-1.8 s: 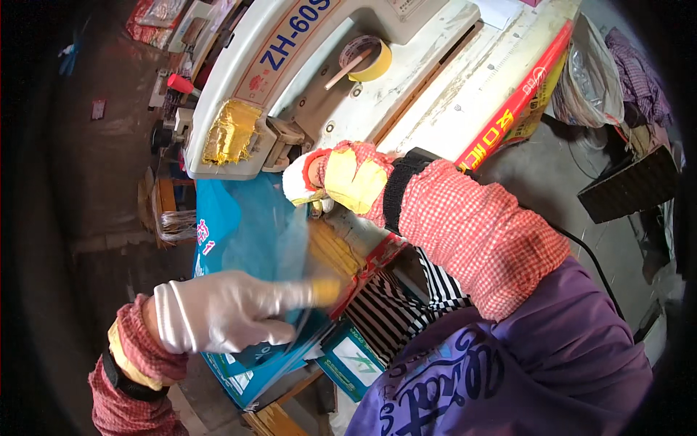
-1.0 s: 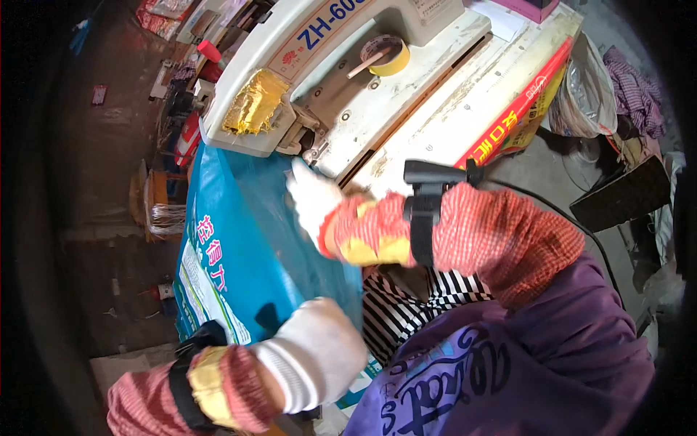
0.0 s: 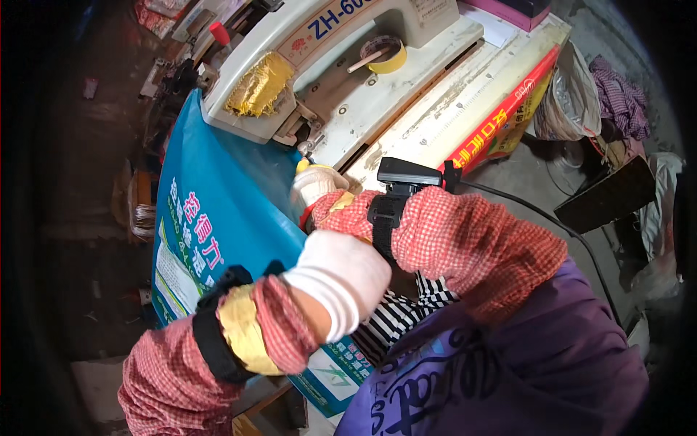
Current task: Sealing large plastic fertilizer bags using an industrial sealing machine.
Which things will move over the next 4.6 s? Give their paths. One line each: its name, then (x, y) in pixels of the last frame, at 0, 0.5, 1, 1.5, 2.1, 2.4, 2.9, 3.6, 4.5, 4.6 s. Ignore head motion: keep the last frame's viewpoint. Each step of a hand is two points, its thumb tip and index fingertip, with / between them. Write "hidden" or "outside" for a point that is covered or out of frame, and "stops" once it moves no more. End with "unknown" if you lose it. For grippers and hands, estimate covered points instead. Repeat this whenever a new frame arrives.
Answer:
teal fertilizer bag with clear liner: (223, 223) (217, 214) (214, 213) (209, 230) (215, 218) (212, 211) (182, 175) (187, 204) (123, 226) (126, 238)
left hand: (370, 289)/(358, 287) (334, 300)/(325, 300) (326, 326)/(318, 329) (314, 319)/(306, 317) (386, 310)/(372, 305) (368, 295)/(372, 278) (297, 217)/(298, 202) (306, 198)/(302, 201) (141, 276)/(111, 271) (176, 295)/(138, 285)
right hand: (320, 162)/(309, 168) (323, 175)/(308, 184) (328, 192)/(316, 200) (309, 194)/(299, 202) (312, 200)/(299, 208) (321, 213)/(309, 220) (305, 209)/(309, 210) (304, 180)/(302, 171) (241, 256)/(260, 244) (246, 235)/(262, 226)

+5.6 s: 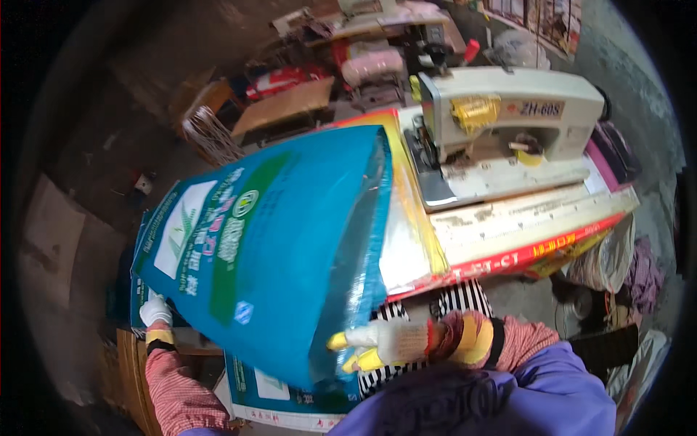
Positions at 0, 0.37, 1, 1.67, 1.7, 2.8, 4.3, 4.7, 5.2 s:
teal fertilizer bag with clear liner: (261, 240) (276, 273) (274, 291) (261, 311) (261, 314) (251, 334) (298, 376) (333, 377) (333, 377)
teal fertilizer bag with clear liner: (253, 202) (253, 202) (253, 202) (253, 202) (253, 202) (253, 202) (253, 202) (253, 202) (277, 239)
left hand: (160, 301)/(160, 301) (228, 324)/(204, 313) (296, 386)/(282, 371) outside/(292, 424) outside/(293, 423) (333, 408)/(336, 403) (362, 414)/(360, 418) (296, 332)/(290, 325) (383, 272)/(382, 267)
right hand: (356, 353)/(336, 342) (385, 192)/(378, 179) (394, 216)/(392, 212) (314, 267)/(313, 263) (318, 268)/(316, 264) (368, 280)/(354, 264) (363, 340)/(356, 335) (376, 356)/(365, 353) (423, 273)/(413, 274)

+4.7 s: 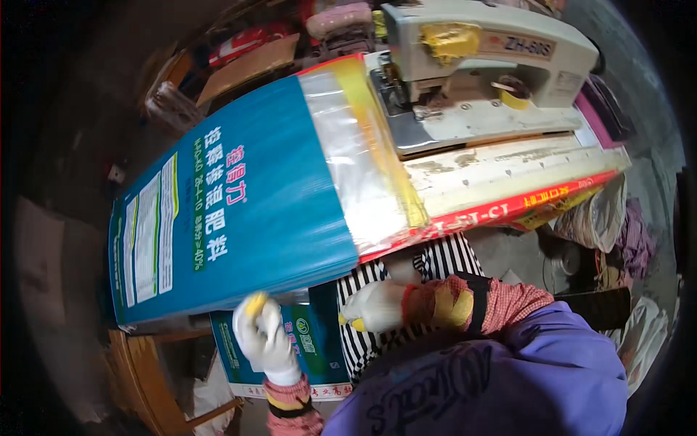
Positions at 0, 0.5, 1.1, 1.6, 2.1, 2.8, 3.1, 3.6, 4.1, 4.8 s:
teal fertilizer bag with clear liner: (223, 207) (224, 210) (217, 223) (213, 204) (222, 230) (220, 255) (220, 265) (220, 259) (208, 236) (237, 236)
left hand: (266, 306)/(258, 299) (354, 229)/(353, 224) (343, 242)/(333, 234) (239, 221)/(231, 229) (117, 311)/(113, 304) (296, 187)/(308, 154) (310, 151)/(315, 146) (252, 134)/(267, 105) outside (306, 11)/(300, 14)
right hand: (357, 323)/(345, 320) (401, 228)/(390, 230) (331, 228)/(333, 230) (330, 260)/(326, 245) (296, 104)/(290, 116) (254, 171)/(253, 164) (254, 240)/(244, 233) (272, 188)/(280, 197) (362, 279)/(367, 271) (401, 209)/(403, 177)

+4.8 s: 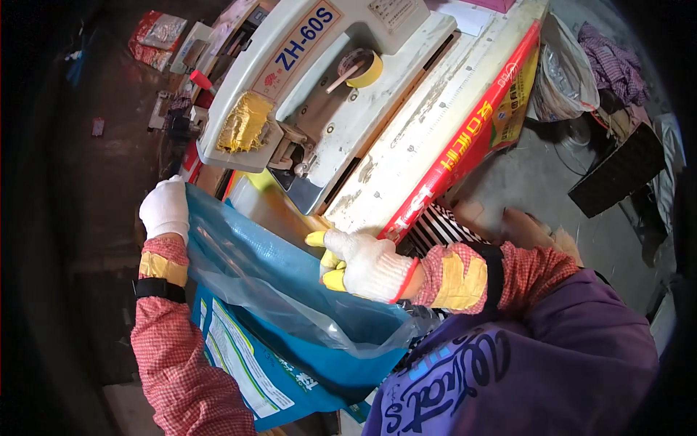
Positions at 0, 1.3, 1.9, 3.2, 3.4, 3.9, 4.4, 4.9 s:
teal fertilizer bag with clear liner: (283, 322) (310, 293) (297, 289) (251, 237) (265, 224) (250, 263) (258, 256) (254, 264)
left hand: (172, 187)/(173, 188) (267, 184)/(267, 176) (278, 185)/(278, 174) (377, 245)/(402, 201) (337, 305)/(353, 288) (284, 401)/(235, 384) (378, 362)/(339, 354) (350, 362)/(346, 358)
right hand: (322, 276)/(316, 243) (378, 257)/(381, 247) (398, 250)/(395, 239) (316, 214)/(312, 205) (292, 225)/(290, 219) (301, 215)/(299, 208) (310, 248)/(313, 230) (308, 213)/(311, 209)

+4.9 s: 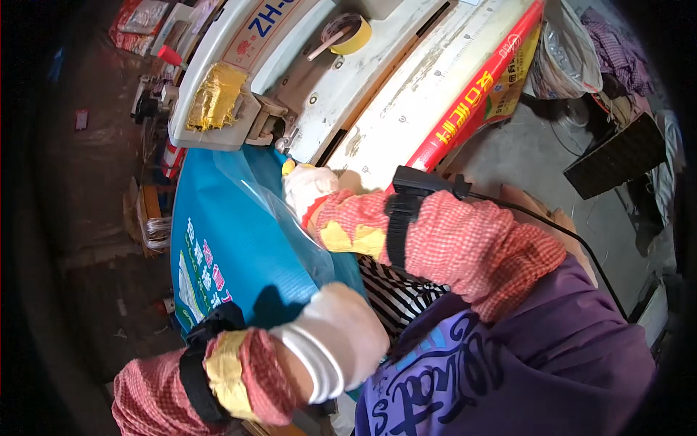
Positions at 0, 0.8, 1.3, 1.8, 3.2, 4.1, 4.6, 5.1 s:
teal fertilizer bag with clear liner: (234, 251) (219, 246) (199, 193) (235, 267) (215, 234) (219, 263) (227, 262) (210, 242)
left hand: (340, 355)/(337, 350) (342, 341)/(333, 338) (284, 300)/(232, 257) (337, 375)/(326, 377) (364, 313)/(347, 309) (281, 218)/(281, 207) (314, 205)/(313, 207) (336, 245)/(324, 244)
right hand: (292, 191)/(295, 187) (278, 198)/(281, 190) (280, 187)/(286, 178) (279, 206)/(284, 201) (301, 232)/(294, 236) (297, 179)/(314, 199) (296, 181)/(315, 200) (305, 183)/(325, 180)

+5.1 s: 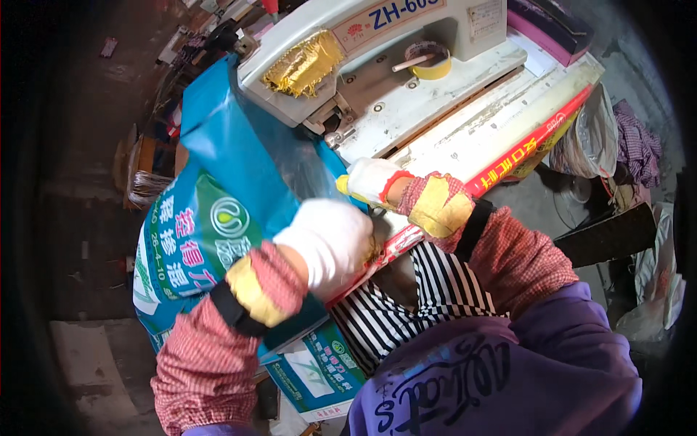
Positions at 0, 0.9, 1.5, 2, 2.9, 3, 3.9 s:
teal fertilizer bag with clear liner: (223, 213) (181, 220) (168, 197) (223, 289) (255, 322) (253, 321) (262, 339)
left hand: (364, 255)/(350, 250) (202, 337)/(198, 330) (101, 288)/(91, 275) (207, 374)/(195, 364) (316, 388)/(320, 375) (317, 387)/(319, 377) outside/(314, 421)
right hand: (339, 184)/(356, 188) (280, 193)/(276, 182) (286, 191)/(283, 182) (347, 363)/(331, 366) (290, 261)/(287, 248) (291, 260)/(287, 248) (316, 342)/(309, 332)

